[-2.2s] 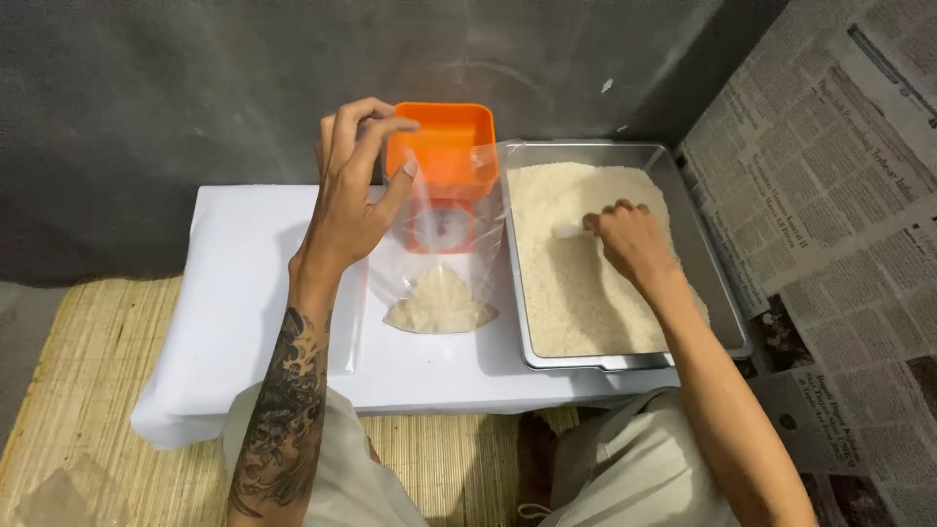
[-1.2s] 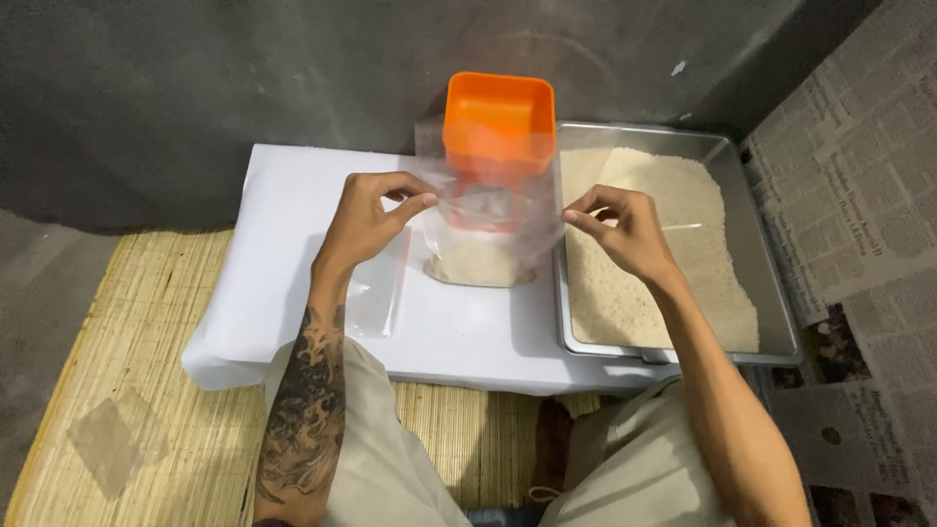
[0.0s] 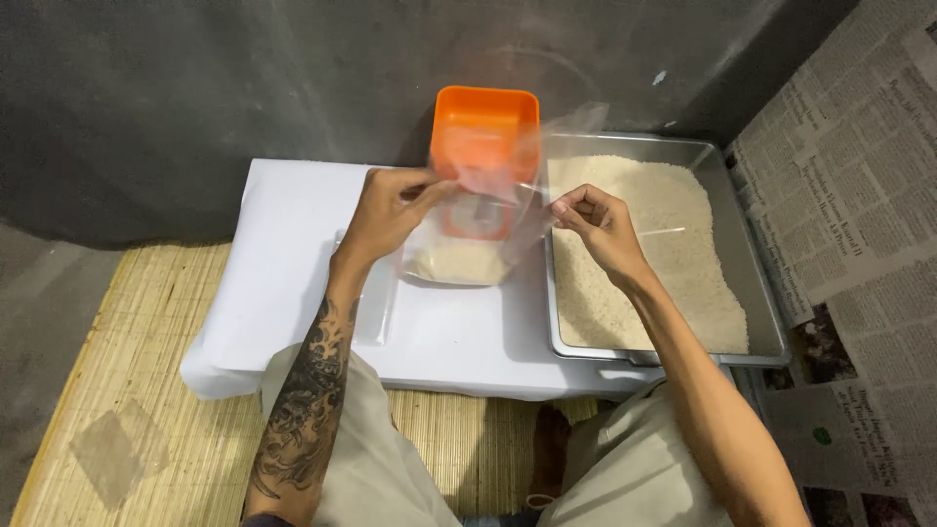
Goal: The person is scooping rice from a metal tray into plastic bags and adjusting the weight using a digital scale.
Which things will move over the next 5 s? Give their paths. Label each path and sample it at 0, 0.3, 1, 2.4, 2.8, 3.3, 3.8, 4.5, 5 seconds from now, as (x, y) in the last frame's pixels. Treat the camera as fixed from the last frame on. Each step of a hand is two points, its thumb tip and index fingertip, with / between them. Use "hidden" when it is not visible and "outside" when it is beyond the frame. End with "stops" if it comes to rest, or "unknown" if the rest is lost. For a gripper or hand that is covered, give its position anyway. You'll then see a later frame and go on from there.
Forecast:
clear plastic bag with rice: (471, 217) (450, 180) (479, 173) (509, 176) (467, 169) (462, 146) (456, 219) (463, 226) (470, 225)
left hand: (456, 187)/(454, 196) (467, 93)/(476, 93) (416, 107)/(430, 124) (430, 149)/(435, 126) (473, 77)/(492, 71) (410, 57)/(415, 32) (425, 180)/(395, 208) (413, 180)/(424, 187) (420, 175)/(429, 180)
right hand: (554, 205)/(554, 208) (527, 244)/(522, 202) (546, 159)/(523, 161) (555, 91)/(539, 104) (541, 187)/(524, 167) (498, 254)/(487, 217) (535, 185)/(539, 172) (526, 180)/(519, 193) (537, 178)/(528, 202)

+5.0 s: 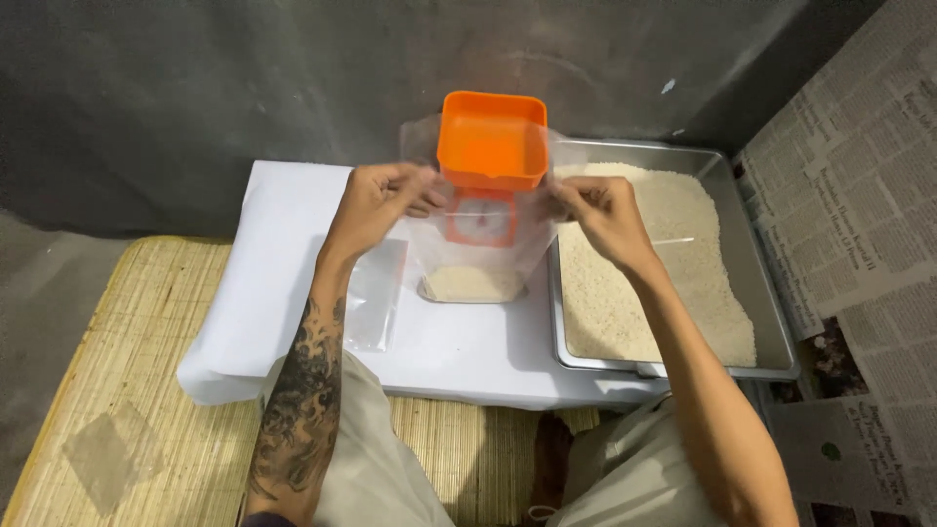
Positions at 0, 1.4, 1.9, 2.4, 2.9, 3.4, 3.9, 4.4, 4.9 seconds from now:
white plastic measuring scoop: (662, 243) (645, 233) (667, 228) (671, 228) (664, 294) (714, 334) (644, 301) (641, 272) (667, 236)
left hand: (428, 176)/(436, 181) (611, 241)/(619, 230) (599, 236)/(604, 232) stops
right hand: (545, 181)/(535, 205) (666, 254)/(658, 234) (680, 248)/(676, 227) (671, 246)/(655, 234) (671, 288)/(656, 279) (705, 299)/(707, 308) (650, 300)/(638, 292) (655, 279)/(642, 265) (672, 237)/(682, 255)

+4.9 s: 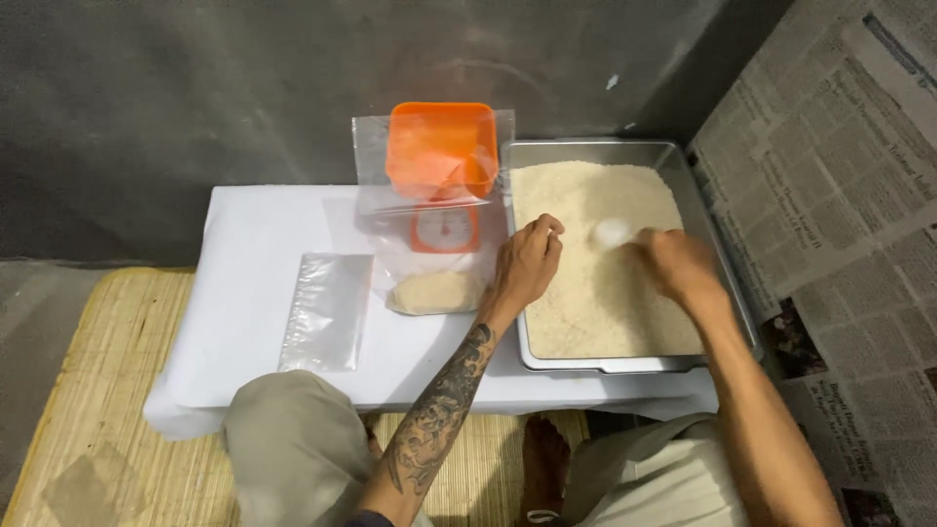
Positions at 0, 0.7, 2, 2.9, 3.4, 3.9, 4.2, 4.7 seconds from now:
white plastic measuring scoop: (618, 236) (643, 235) (588, 193) (457, 131) (454, 136) (454, 142) (454, 150) (465, 148)
left hand: (550, 237)/(557, 233) (551, 238)/(558, 234) (396, 143)/(387, 117) (403, 164)/(407, 174) (399, 148)/(405, 181) (392, 164)/(395, 137) (402, 179)/(400, 132) (403, 177)/(398, 119)
right hand: (630, 234)/(643, 250) (648, 244)/(645, 244) (605, 197)/(601, 213) (478, 133)/(471, 147) (468, 134)/(466, 159) (475, 141)/(478, 169) (464, 189)/(470, 167) (514, 168)/(509, 167)

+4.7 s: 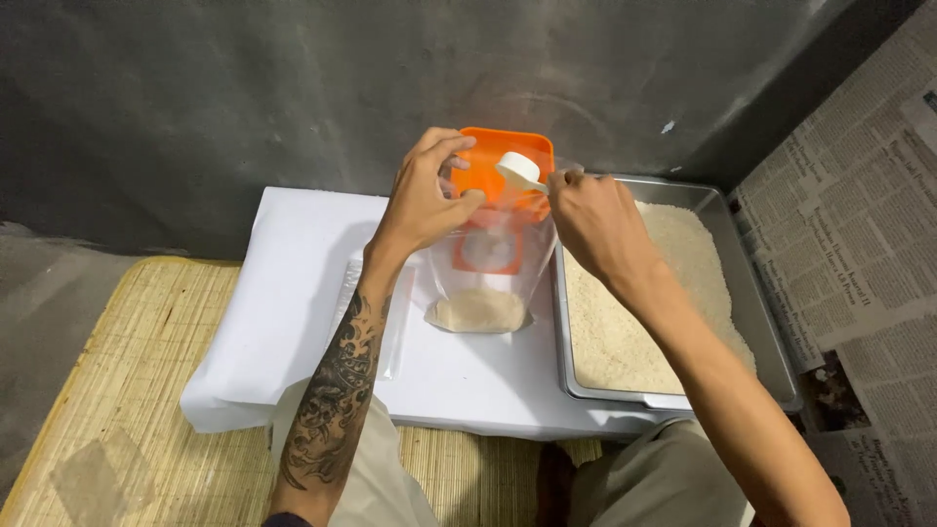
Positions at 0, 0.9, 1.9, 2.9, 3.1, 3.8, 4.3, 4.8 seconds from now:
white plastic measuring scoop: (527, 176) (688, 241) hidden (670, 252) (665, 237) (618, 172) (526, 163) (529, 161)
left hand: (474, 196)/(474, 144) (627, 290)/(630, 282) (604, 277)/(607, 279) (617, 279)/(628, 271) (576, 209)/(584, 200) (480, 190)/(478, 184) (493, 212)/(473, 161) (490, 215)/(471, 159)
right hand: (571, 199)/(566, 198) (702, 256)/(705, 259) (699, 290)/(697, 292) (683, 260)/(687, 273) (680, 248)/(678, 266) (640, 181)/(623, 192) (549, 175)/(544, 170) (552, 184)/(553, 183)

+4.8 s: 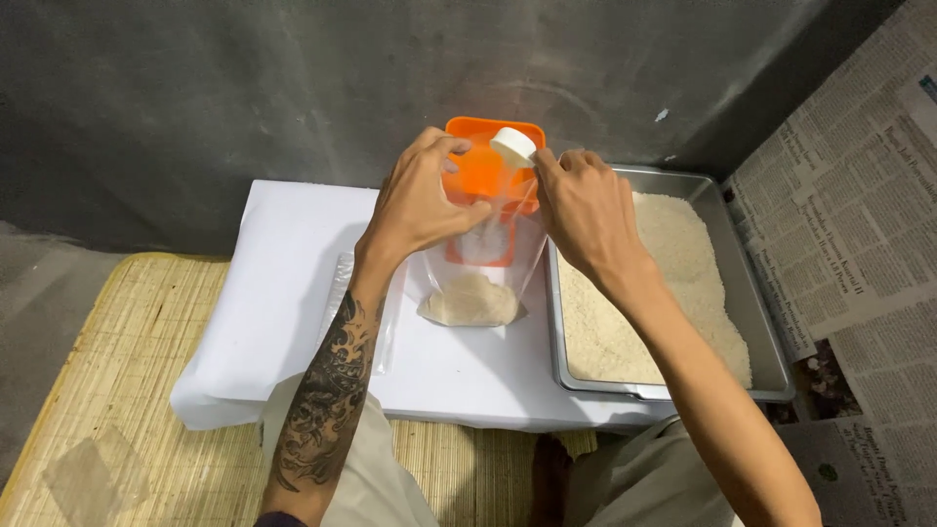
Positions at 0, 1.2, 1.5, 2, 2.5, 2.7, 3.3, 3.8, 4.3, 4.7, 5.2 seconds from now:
clear plastic bag with rice: (474, 246) (485, 250) (499, 253) (499, 253) (499, 253) (499, 253) (499, 253) (499, 253) (499, 253) (484, 249) (478, 247)
white plastic measuring scoop: (523, 151) (549, 158) (578, 146) (706, 244) (687, 257) (660, 262) (676, 265) (680, 256) (656, 218) (572, 140) (528, 150)
left hand: (483, 206)/(463, 149) (462, 212)/(455, 209) (484, 222)/(473, 170) (625, 267)/(629, 257) (596, 262)/(597, 263) (596, 264)/(597, 264) (597, 262)/(598, 264) (593, 265)/(596, 266) (558, 175)/(564, 170) (485, 180)/(487, 163) (474, 173)/(481, 169)
right hand: (547, 175)/(547, 173) (549, 204)/(552, 204) (581, 188)/(583, 156) (713, 266)/(719, 259) (696, 278)/(699, 272) (674, 272)/(670, 267) (696, 272)/(687, 275) (696, 266)/(686, 265) (673, 233)/(659, 239) (592, 151)/(574, 156) (555, 160)/(540, 158)

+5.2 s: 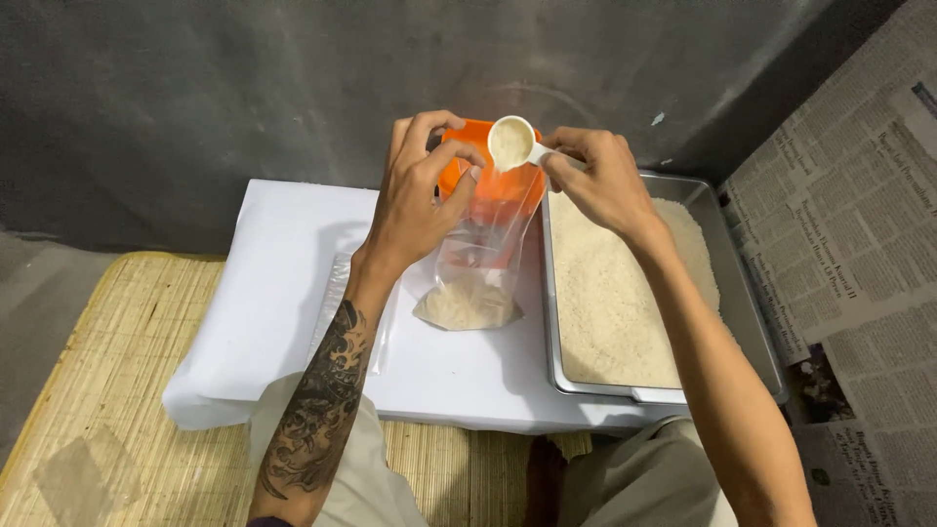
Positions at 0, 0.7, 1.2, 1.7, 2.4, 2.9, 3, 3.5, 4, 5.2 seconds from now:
white plastic measuring scoop: (526, 149) (513, 151) (546, 136) (658, 234) (685, 270) (670, 282) (667, 285) (673, 277) (684, 264) (575, 154)
left hand: (472, 172)/(479, 168) (472, 169)/(477, 167) (473, 172)/(478, 168) (609, 267)/(616, 256) (588, 254)/(593, 253) (588, 258)/(592, 258) (588, 259)/(592, 258) (587, 258)/(592, 257) (586, 258)/(590, 257) (494, 181)/(488, 159)
right hand: (552, 160)/(538, 157) (541, 172)/(536, 162) (565, 162)/(557, 148) (670, 255)/(670, 246) (701, 277)/(699, 276) (717, 301)/(710, 300) (688, 293)/(681, 292) (690, 281)/(686, 290) (697, 271)/(690, 271) (590, 164)/(571, 168)

